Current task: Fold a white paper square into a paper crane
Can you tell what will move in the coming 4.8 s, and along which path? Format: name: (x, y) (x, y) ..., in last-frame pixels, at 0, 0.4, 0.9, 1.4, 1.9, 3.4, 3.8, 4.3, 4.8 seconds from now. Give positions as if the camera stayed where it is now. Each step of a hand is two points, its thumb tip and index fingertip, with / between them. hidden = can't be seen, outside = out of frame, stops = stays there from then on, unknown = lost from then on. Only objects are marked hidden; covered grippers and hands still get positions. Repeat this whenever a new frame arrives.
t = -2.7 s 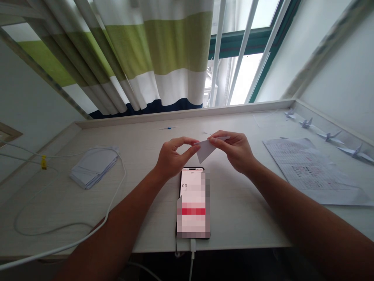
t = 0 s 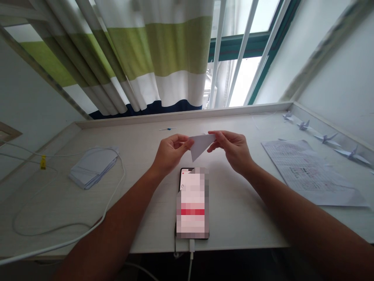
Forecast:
white paper square: (199, 144) (203, 156) (202, 163) (197, 171) (196, 169) (197, 148) (192, 151) (192, 152) (190, 149)
left hand: (196, 140)/(193, 141) (201, 148)/(201, 146) (201, 152)/(202, 150) (201, 160)/(199, 161) (202, 160)/(199, 161) (193, 138)/(198, 135) (204, 143)/(200, 142) stops
right hand: (215, 132)/(207, 134) (211, 137)/(206, 146) (205, 153)/(200, 145) (199, 159)/(200, 160) (196, 157)/(198, 160) (207, 141)/(206, 144) (202, 145)/(203, 149) (203, 147)/(204, 151) (202, 144)/(202, 148)

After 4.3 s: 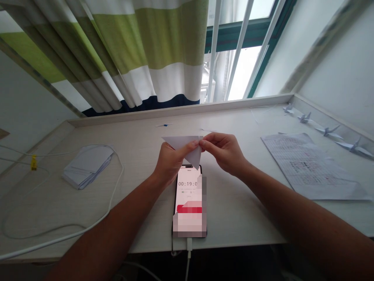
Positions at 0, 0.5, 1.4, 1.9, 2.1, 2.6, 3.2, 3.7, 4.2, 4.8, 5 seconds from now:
white paper square: (188, 148) (185, 145) (187, 144) (183, 142) (183, 141) (184, 140) (183, 138) (184, 136) (180, 133) (183, 131) (182, 131)

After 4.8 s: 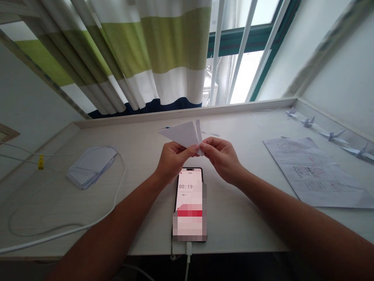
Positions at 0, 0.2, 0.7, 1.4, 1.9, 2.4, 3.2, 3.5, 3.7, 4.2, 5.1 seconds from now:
white paper square: (184, 134) (183, 134) (180, 133) (180, 132) (176, 131) (184, 133) (197, 133) (191, 138) (192, 141) (196, 136) (198, 153)
narrow white paper strip: (199, 135) (199, 135) (199, 133) (199, 131) (202, 129) (212, 144) hidden hidden hidden hidden hidden
left hand: (201, 146)/(199, 147) (201, 144)/(200, 147) (198, 143)/(197, 144) (201, 144)/(200, 144) (197, 141)/(195, 144) (199, 147)/(196, 151) (201, 149)/(196, 148) (203, 145)/(196, 135) (197, 141)/(196, 134) (191, 136)/(192, 138) (197, 151)/(186, 142)
right hand: (199, 144)/(199, 148) (199, 143)/(199, 147) (200, 143)/(199, 149) (198, 141)/(200, 146) (199, 143)/(202, 142) (228, 125)/(230, 121) (203, 136)/(203, 144) (192, 150)/(200, 152) (195, 148)/(202, 152) (205, 134)/(210, 140) (201, 145)/(198, 143)

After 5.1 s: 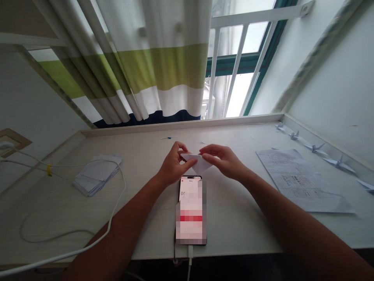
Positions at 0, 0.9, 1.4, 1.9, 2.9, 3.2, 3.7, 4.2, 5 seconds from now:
white paper square: (198, 162) (205, 170) (205, 166) (204, 165) (201, 160) (199, 158) (202, 156) (201, 158) (197, 155)
left hand: (198, 161)/(187, 153) (203, 163)/(201, 169) (204, 164)/(204, 166) (204, 163)/(203, 166) (201, 159)/(199, 161) (200, 156)/(197, 159) (200, 156)/(198, 165) (198, 154)/(195, 165) (199, 154)/(197, 161)
right hand: (200, 156)/(198, 153) (201, 153)/(200, 156) (204, 148)/(201, 152) (205, 147)/(203, 154) (199, 153)/(201, 162) (198, 154)/(200, 164) (202, 151)/(204, 161) (201, 151)/(202, 163) (198, 156)/(199, 164)

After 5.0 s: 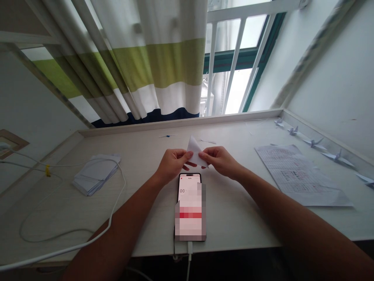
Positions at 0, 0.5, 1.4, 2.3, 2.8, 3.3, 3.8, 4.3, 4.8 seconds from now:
left hand: (197, 151)/(196, 158) (194, 149)/(194, 153) (192, 146)/(191, 152) (193, 149)/(193, 154) (197, 154)/(197, 159) (194, 150)/(196, 152) (190, 146)/(187, 147) (189, 146)/(186, 146) (197, 154)/(192, 152)
right hand: (196, 153)/(198, 161) (196, 155)/(198, 160) (198, 153)/(202, 163) (199, 150)/(199, 161) (199, 151)/(200, 159) (202, 147)/(200, 156) (198, 154)/(198, 158) (199, 151)/(201, 163) (201, 150)/(191, 144)

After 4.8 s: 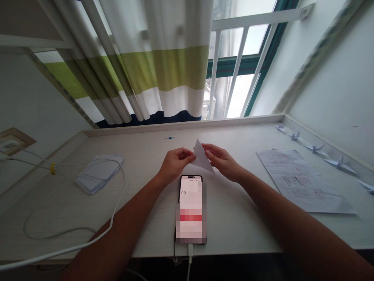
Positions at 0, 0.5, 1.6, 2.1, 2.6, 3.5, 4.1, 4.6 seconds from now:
white paper square: (202, 158) (201, 158) (199, 153) (200, 155) (199, 157) (200, 162) (201, 167) (198, 162)
left hand: (199, 156)/(194, 155) (197, 155)/(193, 156) (195, 153)/(190, 155) (192, 152)/(192, 150) (193, 154)/(191, 153) (198, 160)/(197, 152) (201, 160)/(199, 160) (196, 156)/(193, 156)
right hand: (204, 152)/(194, 147) (201, 158)/(200, 154) (203, 153)/(204, 153) (209, 148)/(206, 147) (205, 152)/(204, 153) (201, 156)/(200, 156) (199, 160)/(199, 163) (202, 154)/(203, 162)

